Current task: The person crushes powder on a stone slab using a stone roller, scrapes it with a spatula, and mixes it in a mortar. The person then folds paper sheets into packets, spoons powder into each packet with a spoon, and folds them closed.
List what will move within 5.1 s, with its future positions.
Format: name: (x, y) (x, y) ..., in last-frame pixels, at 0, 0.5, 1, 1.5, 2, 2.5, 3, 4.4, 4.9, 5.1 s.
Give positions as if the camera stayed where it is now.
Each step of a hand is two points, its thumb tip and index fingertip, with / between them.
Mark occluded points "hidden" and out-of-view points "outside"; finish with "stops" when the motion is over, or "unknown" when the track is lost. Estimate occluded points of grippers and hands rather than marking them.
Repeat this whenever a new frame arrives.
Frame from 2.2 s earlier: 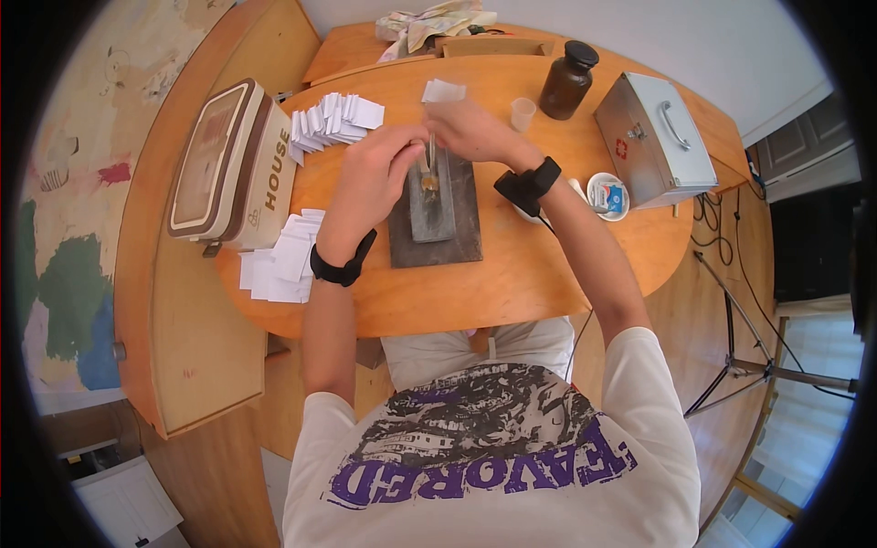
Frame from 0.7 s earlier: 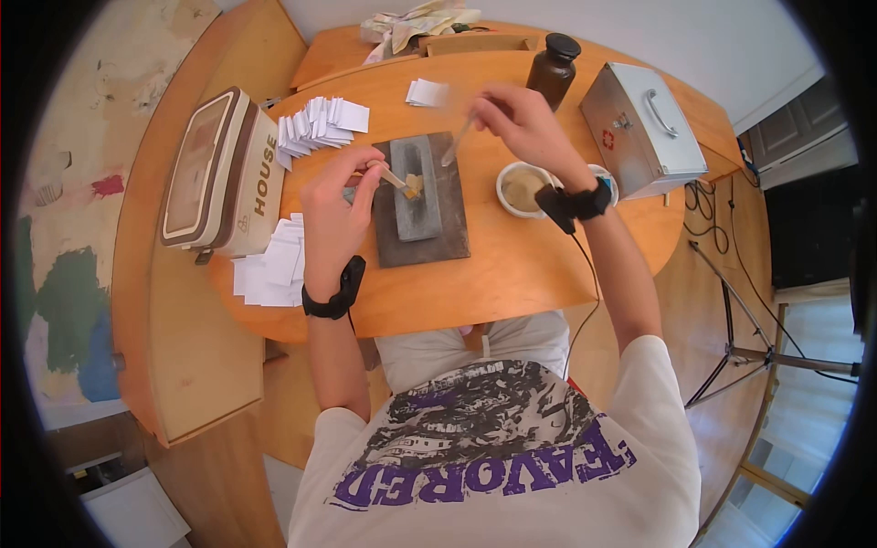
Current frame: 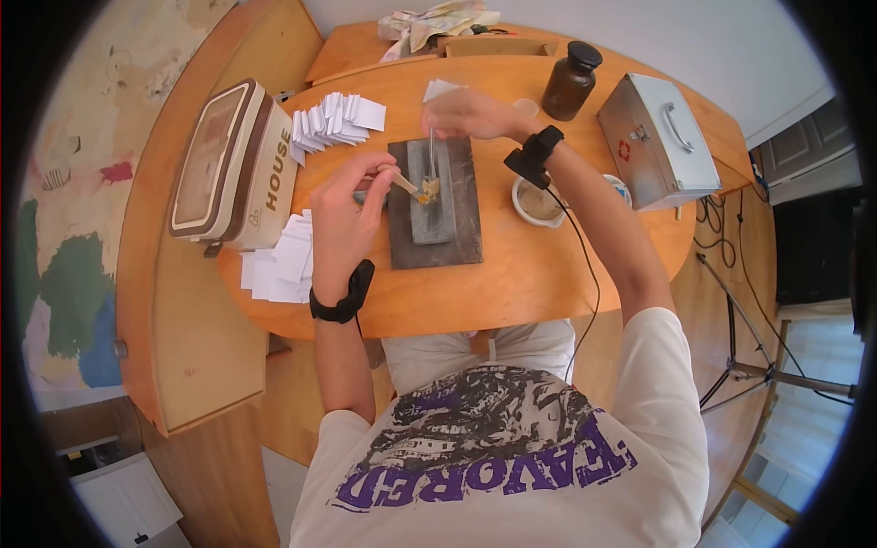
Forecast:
small wooden-handled brush: (404, 182) (405, 185) (409, 185) (416, 187) (423, 180) (420, 167) (425, 167) (412, 174) stops
slim metal spatula: (433, 153) (433, 161) (515, 150) (512, 142) (434, 150) (437, 149) (435, 150) (535, 148) (542, 161) (478, 146)
left hand: (387, 173)/(388, 162) (389, 173)/(390, 163) (393, 176)/(394, 166) (401, 175)/(402, 165) (413, 163)/(413, 156) (406, 152)/(408, 140) (420, 149)/(423, 142) (396, 160)/(399, 150) (396, 168)/(396, 160) (400, 167)/(402, 155)
right hand: (428, 123)/(430, 138) (432, 131)/(431, 146) (527, 114)/(526, 129) (533, 116)/(529, 122) (435, 119)/(435, 129) (442, 127)/(437, 137) (438, 127)/(437, 136) (554, 118)/(547, 130) (565, 140)/(560, 142) (505, 116)/(499, 121)

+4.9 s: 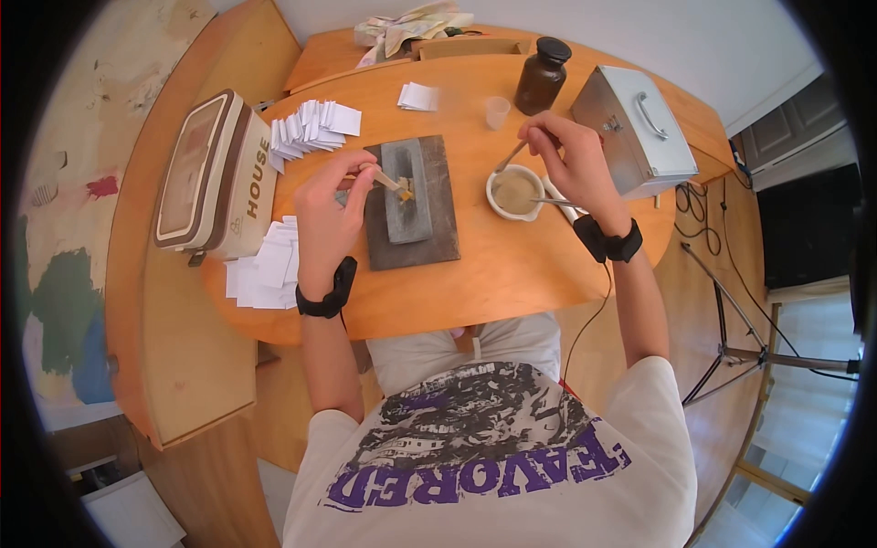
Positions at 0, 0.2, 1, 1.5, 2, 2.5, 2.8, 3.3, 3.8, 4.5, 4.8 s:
small wooden-handled brush: (386, 179) (384, 180) (396, 166) (387, 166) (384, 173) (385, 179) (391, 182) (386, 168) (379, 169) (386, 162) (393, 177)
slim metal spatula: (511, 155) (447, 144) (408, 152) (415, 150) (525, 151) (447, 146) (402, 144) (403, 153) (409, 154) (529, 155) (539, 175)
left hand: (367, 169)/(368, 162) (371, 168)/(373, 156) (386, 147)/(388, 137) (375, 149)/(377, 139) (365, 161)/(367, 150) (370, 167)/(370, 157) (380, 171)/(381, 159) (375, 157)/(375, 148) (363, 156)/(364, 148) (374, 162)/(375, 152) (385, 178)/(386, 169)
right hand: (533, 133)/(528, 135) (472, 112)/(466, 119) (412, 124)/(407, 133) (425, 125)/(419, 138) (544, 127)/(538, 135) (469, 109)/(463, 117) (404, 110)/(402, 119) (397, 123)/(400, 132) (409, 124)/(414, 137) (545, 136)/(541, 142) (556, 160)/(552, 160)

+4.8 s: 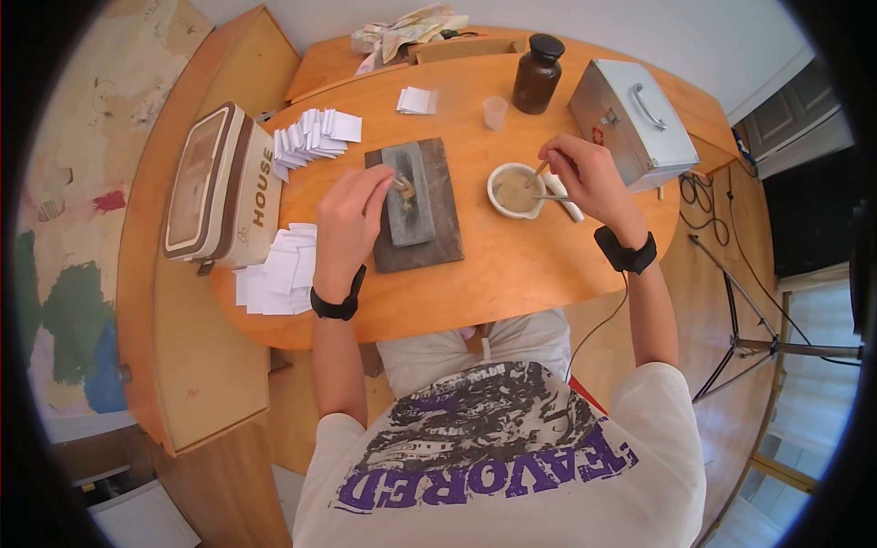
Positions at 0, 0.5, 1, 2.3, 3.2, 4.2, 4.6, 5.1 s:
small wooden-handled brush: (392, 181) (392, 189) (390, 187) (394, 187) (388, 200) (391, 189) (392, 184) (395, 180)
slim metal spatula: (537, 171) (518, 173) (514, 173) (439, 159) (404, 162) stops
left hand: (385, 182)/(385, 173) (387, 193)/(389, 183) (384, 199)/(388, 187) (386, 197)/(391, 186) (387, 207)/(388, 198) (380, 179)/(381, 169) (380, 173)/(381, 163) (384, 168)/(385, 157)
right hand: (553, 155)/(550, 156) (533, 156)/(531, 157) (530, 157)/(527, 159) (460, 133)/(452, 137) (404, 141)/(404, 144) stops

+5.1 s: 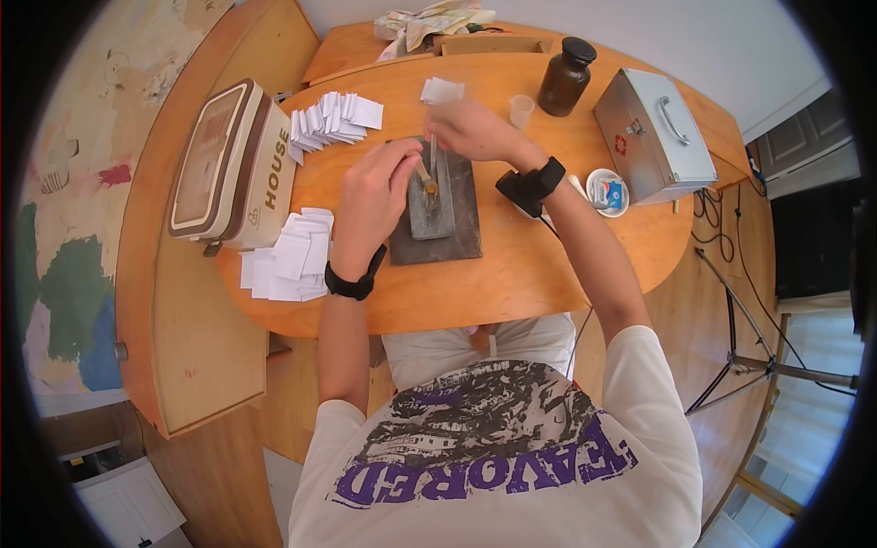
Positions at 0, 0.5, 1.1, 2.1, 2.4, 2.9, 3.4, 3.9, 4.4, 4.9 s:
slim metal spatula: (433, 153) (436, 155) (540, 145) (504, 155) (508, 158) (507, 161) (502, 165) (498, 167) (490, 163) (479, 163)
left hand: (411, 158)/(413, 147) (402, 159)/(404, 147) (397, 160)/(398, 151) (403, 156)/(405, 146) (409, 152)/(410, 142) (406, 146)/(407, 136) (413, 145)/(415, 133) (411, 146)/(413, 139) (405, 139)/(406, 131) (414, 141)/(416, 133)
right hand: (434, 127)/(433, 137) (438, 126)/(439, 141) (558, 122)/(550, 130) (528, 130)/(520, 133) (531, 135)/(524, 140) (530, 136)/(523, 142) (525, 139)/(520, 146) (521, 143)/(514, 149) (516, 138)/(510, 144) (503, 137)/(496, 144)

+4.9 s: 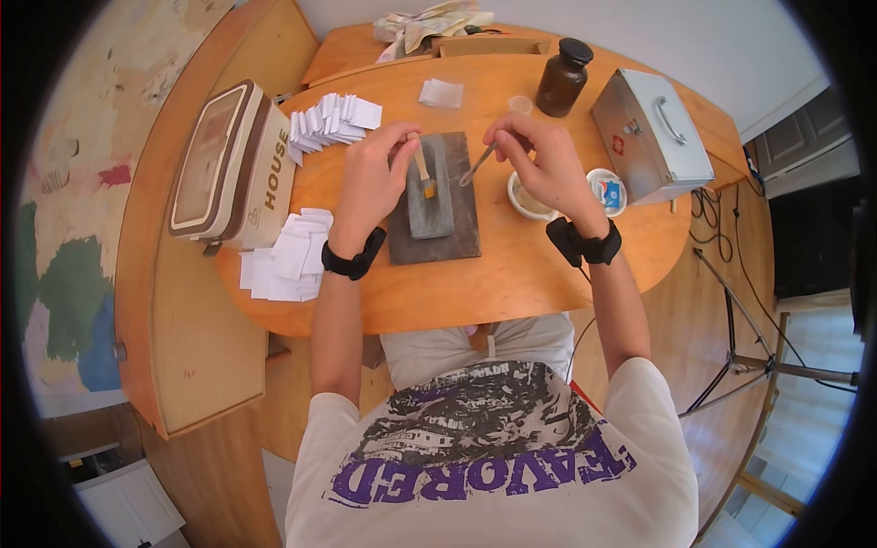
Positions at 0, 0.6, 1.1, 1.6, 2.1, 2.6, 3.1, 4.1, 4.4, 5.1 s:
small wooden-handled brush: (421, 164) (417, 165) (417, 164) (422, 164) (419, 161) (415, 165) (420, 157) (402, 174) (403, 174) (413, 163)
slim metal spatula: (477, 163) (453, 145) (428, 148) (430, 147) (430, 148) (430, 149) (431, 146) (550, 155) (551, 158) (497, 153)
left hand: (413, 141)/(415, 133) (411, 142)/(414, 130) (410, 142)/(411, 132) (414, 144)/(415, 133) (412, 141)/(408, 132) (410, 145)/(409, 135) (413, 140)/(416, 128) (384, 159)/(383, 150) (385, 159)/(383, 149) (409, 167)/(411, 157)
right hand: (501, 137)/(494, 143) (464, 115)/(459, 123) (431, 120)/(434, 130) (431, 121)/(432, 129) (431, 119)/(431, 128) (431, 120)/(431, 129) (432, 119)/(433, 129) (564, 134)/(561, 139) (565, 137)/(565, 139) (518, 126)/(513, 128)

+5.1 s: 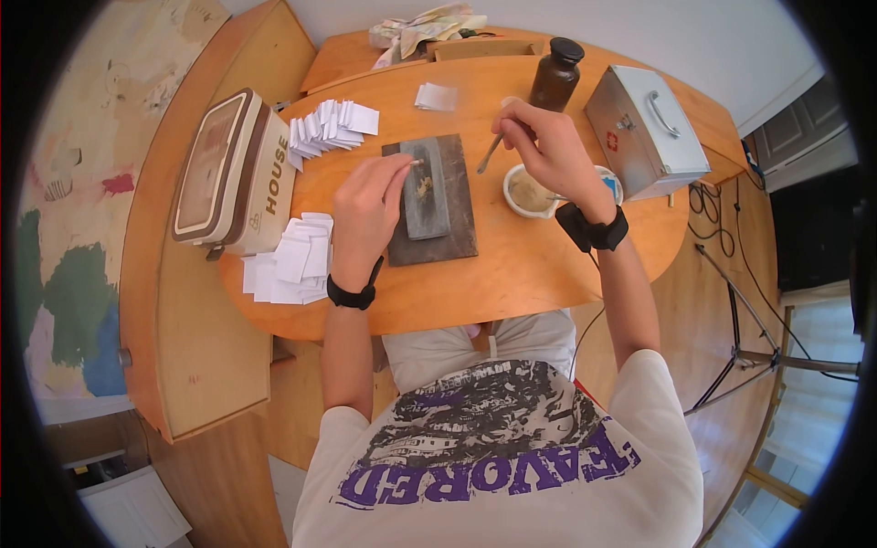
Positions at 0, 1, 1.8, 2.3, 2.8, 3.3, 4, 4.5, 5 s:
small wooden-handled brush: (407, 164) (412, 169) (414, 183) (410, 189) (409, 188) (414, 179) (412, 171) (407, 166) (403, 160)
slim metal spatula: (489, 152) (472, 153) (437, 149) (429, 153) (425, 157) (424, 156) (424, 157) (428, 157) (503, 146)
left hand: (404, 168)/(405, 158) (405, 183)/(409, 174) (404, 188)/(409, 180) (406, 194)/(407, 183) (400, 177)/(400, 164) (405, 164)/(406, 155) (404, 154)/(404, 143) (396, 151)/(397, 140) (391, 153)/(394, 144)
right hand: (508, 125)/(504, 127) (492, 123)/(487, 128) (448, 115)/(443, 123) (436, 122)/(434, 129) (425, 127)/(423, 135) (426, 132)/(423, 138) (425, 129)/(424, 138) (431, 130)/(428, 142) (521, 113)/(516, 123)

